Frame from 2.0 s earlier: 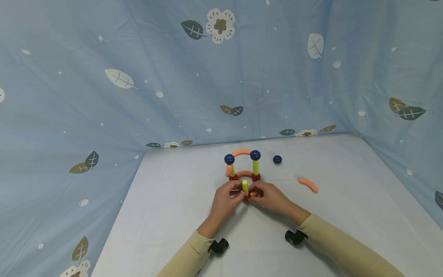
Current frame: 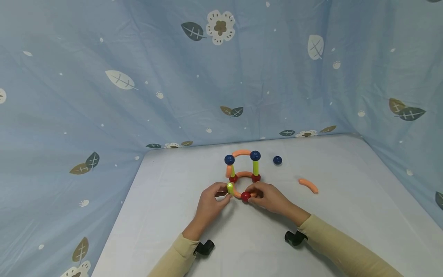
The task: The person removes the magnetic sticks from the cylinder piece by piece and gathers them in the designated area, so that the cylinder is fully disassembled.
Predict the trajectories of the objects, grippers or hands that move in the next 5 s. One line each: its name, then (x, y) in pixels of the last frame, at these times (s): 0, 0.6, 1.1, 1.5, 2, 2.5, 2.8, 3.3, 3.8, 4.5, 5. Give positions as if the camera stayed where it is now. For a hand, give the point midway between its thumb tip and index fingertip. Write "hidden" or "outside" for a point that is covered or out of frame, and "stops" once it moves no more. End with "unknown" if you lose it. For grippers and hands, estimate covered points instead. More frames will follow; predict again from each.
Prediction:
lime green straight magnetic stick: (230, 189) (210, 186) (200, 184) (196, 184) (193, 188) stops
left hand: (230, 193) (209, 191) (198, 189) (193, 186) (191, 188) (191, 189) (191, 188) (193, 185) (213, 185) (228, 178) (229, 178)

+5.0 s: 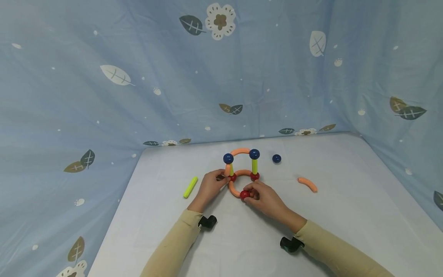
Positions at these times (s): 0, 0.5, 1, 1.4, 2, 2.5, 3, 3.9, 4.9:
orange curved magnetic stick: (228, 169) (227, 173) (227, 177) (229, 181) (233, 185) (239, 186) stops
dark blue magnetic ball: (228, 158) (225, 162) (224, 164) (224, 169) (226, 174) (230, 178) stops
left hand: (228, 176) (226, 179) (226, 182) (225, 187) (227, 193) (231, 197) (232, 198) (222, 190) (227, 178)
right hand: (243, 198) (246, 196) (247, 196) (250, 193) (252, 191) (254, 186) (255, 183) (254, 184) (241, 184)

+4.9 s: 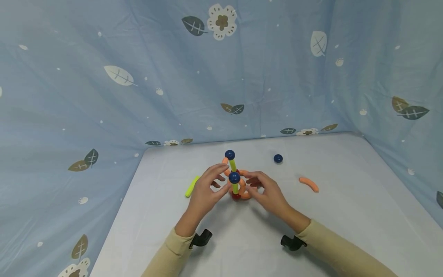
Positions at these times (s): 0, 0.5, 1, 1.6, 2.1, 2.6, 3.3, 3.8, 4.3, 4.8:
orange curved magnetic stick: (243, 185) (243, 184) (243, 184) (254, 183) (279, 184) (294, 186) (298, 187) stops
right hand: (242, 183) (240, 183) (239, 184) (250, 183) (276, 182) (290, 185) (297, 188) (298, 186) (293, 184) (280, 185)

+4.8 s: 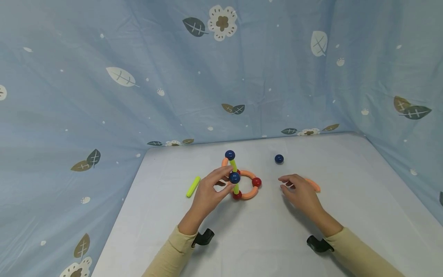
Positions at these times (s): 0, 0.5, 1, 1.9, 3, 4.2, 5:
left hand: (232, 178) (223, 172) (225, 171) (229, 174) stops
right hand: (281, 185) (262, 183) (241, 178) (233, 180) (234, 181) (237, 179) (238, 178)

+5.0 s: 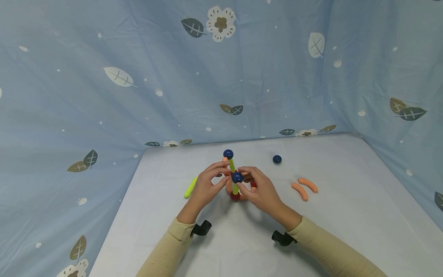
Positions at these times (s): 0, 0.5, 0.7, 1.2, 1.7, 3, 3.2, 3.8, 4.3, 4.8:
left hand: (229, 177) (229, 177) (229, 178) (229, 178) (227, 176) (224, 166) stops
right hand: (236, 179) (242, 161) (238, 155) (227, 153) stops

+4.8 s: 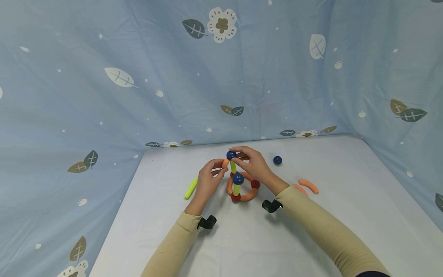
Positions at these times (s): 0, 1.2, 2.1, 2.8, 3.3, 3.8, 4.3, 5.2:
dark blue magnetic ball: (238, 178) (238, 178) (238, 178) (236, 179) (236, 179) (246, 173) (262, 166) (265, 167)
left hand: (225, 166) (219, 169) (223, 182) (236, 188) stops
right hand: (230, 155) (235, 157) (240, 176) (235, 182) (235, 182) (245, 175) (262, 167) (264, 167)

